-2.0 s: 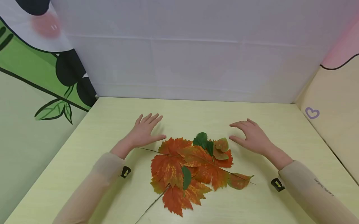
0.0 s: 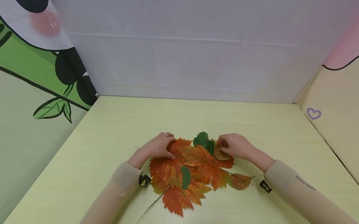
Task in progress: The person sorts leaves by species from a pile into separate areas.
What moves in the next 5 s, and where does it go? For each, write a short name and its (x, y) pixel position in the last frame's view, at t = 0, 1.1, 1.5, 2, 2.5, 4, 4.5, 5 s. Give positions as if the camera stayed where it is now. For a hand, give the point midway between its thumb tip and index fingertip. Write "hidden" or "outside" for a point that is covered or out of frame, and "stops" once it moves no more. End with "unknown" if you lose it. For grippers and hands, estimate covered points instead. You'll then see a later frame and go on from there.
small orange oval leaf: (222, 144) (246, 120) (255, 117) (264, 117) (270, 115) (274, 115) (273, 115) (273, 120)
right hand: (214, 147) (243, 120) (252, 114) (261, 113) (269, 112) (276, 113) (267, 113) (253, 121)

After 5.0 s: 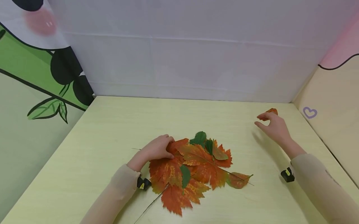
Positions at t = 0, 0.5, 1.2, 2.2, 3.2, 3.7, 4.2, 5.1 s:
small orange oval leaf: (218, 151) (218, 151) (218, 151) (216, 156) (229, 141) (238, 131) (245, 124) (260, 121)
left hand: (170, 151) (170, 147) (169, 144) stops
right hand: (251, 120) (234, 138) (219, 154) (212, 159) (225, 144) (234, 131) (240, 124) (255, 117)

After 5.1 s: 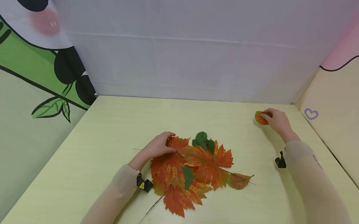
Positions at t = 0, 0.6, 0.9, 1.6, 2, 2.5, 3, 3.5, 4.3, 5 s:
small orange oval leaf: (261, 118) (267, 119) (268, 119) (265, 114) stops
right hand: (255, 114) (262, 114) (262, 115) (262, 114) (264, 113) (265, 113) (264, 116) (252, 126) (239, 159) (238, 173)

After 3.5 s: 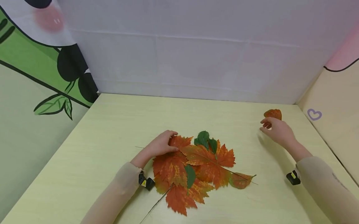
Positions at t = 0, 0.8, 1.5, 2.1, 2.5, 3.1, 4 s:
small orange-green oval leaf: (241, 180) (241, 180) (241, 181) (248, 162) (247, 161) (247, 158) (248, 137)
right hand: (255, 126) (241, 159) (241, 173) (244, 152) (240, 161) (239, 161) (244, 136)

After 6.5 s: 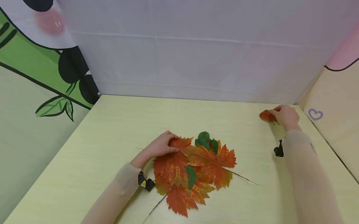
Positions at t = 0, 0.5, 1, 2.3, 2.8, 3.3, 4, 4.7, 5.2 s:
small green leaf: (214, 146) (214, 146) (214, 146) (212, 146) (214, 145) (230, 138) (259, 134) (286, 132) (289, 135)
right hand: (265, 111) (265, 119) (238, 130) (209, 149) (211, 146) (230, 142) (256, 138) (282, 133) (287, 134)

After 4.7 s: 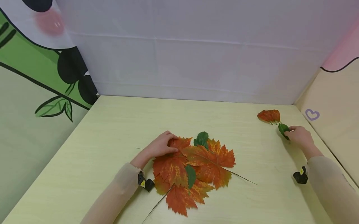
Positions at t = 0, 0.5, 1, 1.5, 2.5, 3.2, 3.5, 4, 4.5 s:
small green serrated leaf: (200, 142) (200, 142) (200, 142) (200, 142) (200, 142) (200, 142) (202, 140) (222, 131) (244, 129)
right hand: (280, 131) (285, 132) (280, 125) (245, 125) (206, 143) (200, 146) (203, 145) (221, 133) (241, 130)

